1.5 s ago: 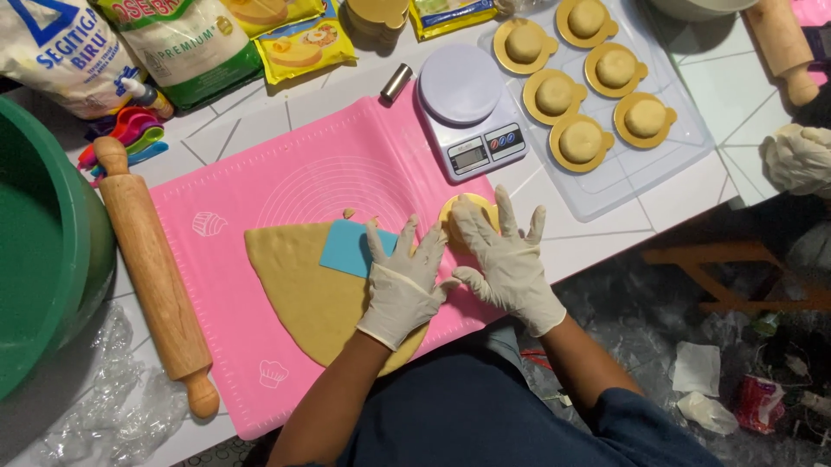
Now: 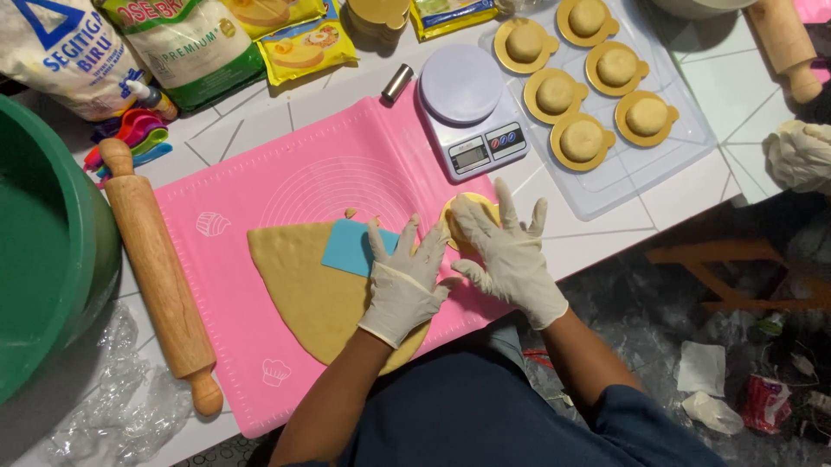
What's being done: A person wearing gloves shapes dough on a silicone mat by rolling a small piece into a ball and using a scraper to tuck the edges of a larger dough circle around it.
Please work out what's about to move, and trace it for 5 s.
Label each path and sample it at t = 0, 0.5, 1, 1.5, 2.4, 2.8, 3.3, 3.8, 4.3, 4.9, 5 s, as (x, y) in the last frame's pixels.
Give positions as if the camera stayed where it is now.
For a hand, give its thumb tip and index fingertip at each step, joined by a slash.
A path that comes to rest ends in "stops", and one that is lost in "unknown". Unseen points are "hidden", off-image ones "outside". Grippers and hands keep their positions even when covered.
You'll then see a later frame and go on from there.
right hand: (446, 268)/(455, 203) (446, 276)/(456, 210) (447, 281)/(457, 217) (453, 281)/(463, 214) (448, 273)/(455, 210) (449, 266)/(454, 207) (460, 276)/(466, 214) (457, 282)/(465, 216) (447, 276)/(455, 213) stops

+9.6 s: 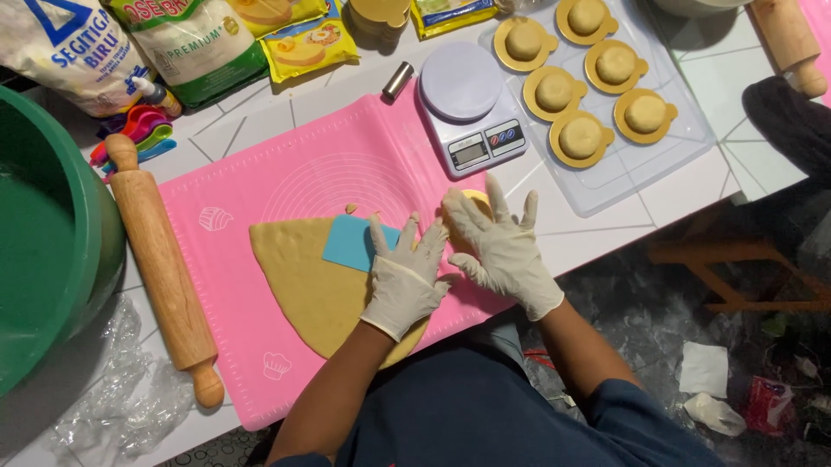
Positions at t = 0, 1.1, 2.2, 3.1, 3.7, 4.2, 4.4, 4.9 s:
right hand: (444, 263)/(449, 198) (560, 246)/(526, 145) (530, 230)/(507, 145) (548, 244)/(520, 168) (464, 271)/(471, 201) (459, 275)/(467, 204) (458, 265)/(468, 198) (449, 268)/(451, 203)

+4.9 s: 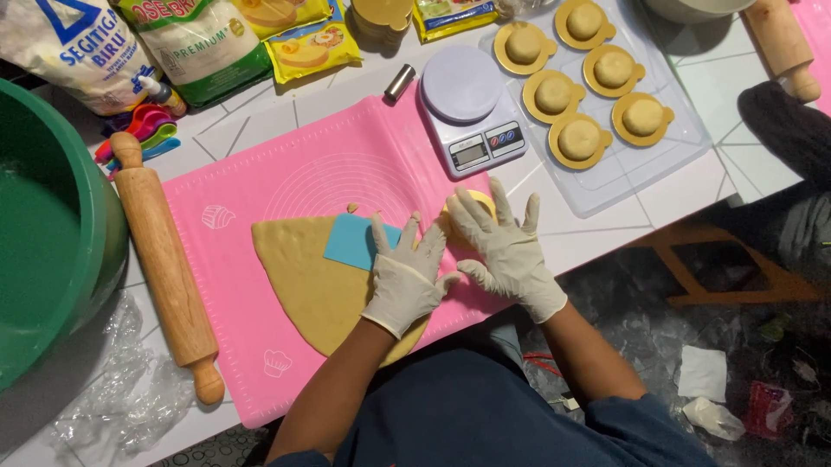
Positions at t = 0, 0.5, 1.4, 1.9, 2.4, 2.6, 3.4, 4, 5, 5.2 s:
dough ball on round gold base: (469, 218) (468, 220) (471, 221) (472, 224) (503, 214) (558, 186) (664, 162) (637, 169) stops
blue plastic dough scraper: (360, 244) (360, 244) (360, 244) (360, 244) (360, 244) (360, 244) (360, 244) (360, 244) (351, 222) (355, 208)
left hand: (457, 275)/(445, 229) (457, 274)/(446, 229) (467, 249)/(435, 209) (463, 248)/(440, 209) (441, 255)/(418, 214) (426, 266)/(404, 229) (390, 271)/(372, 239) (316, 271)/(298, 254) (323, 266)/(309, 236) (331, 266)/(310, 233)
right hand: (448, 268)/(451, 203) (459, 262)/(465, 197) (500, 232)/(500, 200) (498, 213)/(502, 208) (530, 197)/(529, 188) (596, 176)/(596, 164) (693, 149)/(695, 142) (736, 123)/(721, 119) (390, 242)/(368, 230) (378, 231)/(360, 175)

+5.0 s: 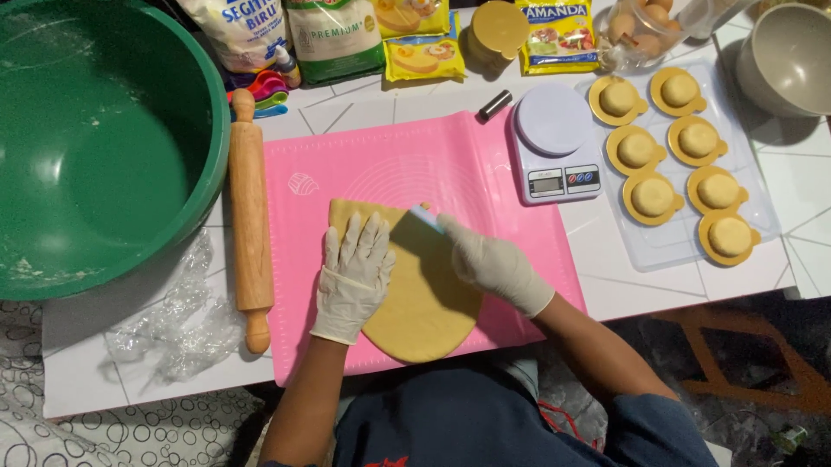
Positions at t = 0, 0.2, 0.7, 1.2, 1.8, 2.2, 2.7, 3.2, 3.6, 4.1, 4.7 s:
blue plastic dough scraper: (430, 221) (444, 208) (390, 197) (375, 199) (393, 216) (424, 225) (450, 238) (438, 225) (387, 208) (390, 218) (443, 191)
left hand: (395, 254)/(390, 223) (400, 257)/(391, 221) (409, 262)/(391, 221) stops
right hand: (459, 248)/(442, 233) (458, 234)/(455, 179) (405, 226)/(371, 203) (419, 211)/(385, 213) (437, 236)/(394, 202) (474, 247)/(431, 221) (499, 254)/(456, 234) (477, 239)/(447, 198) (427, 236)/(391, 187) (438, 234)/(392, 206) (465, 219)/(465, 170)

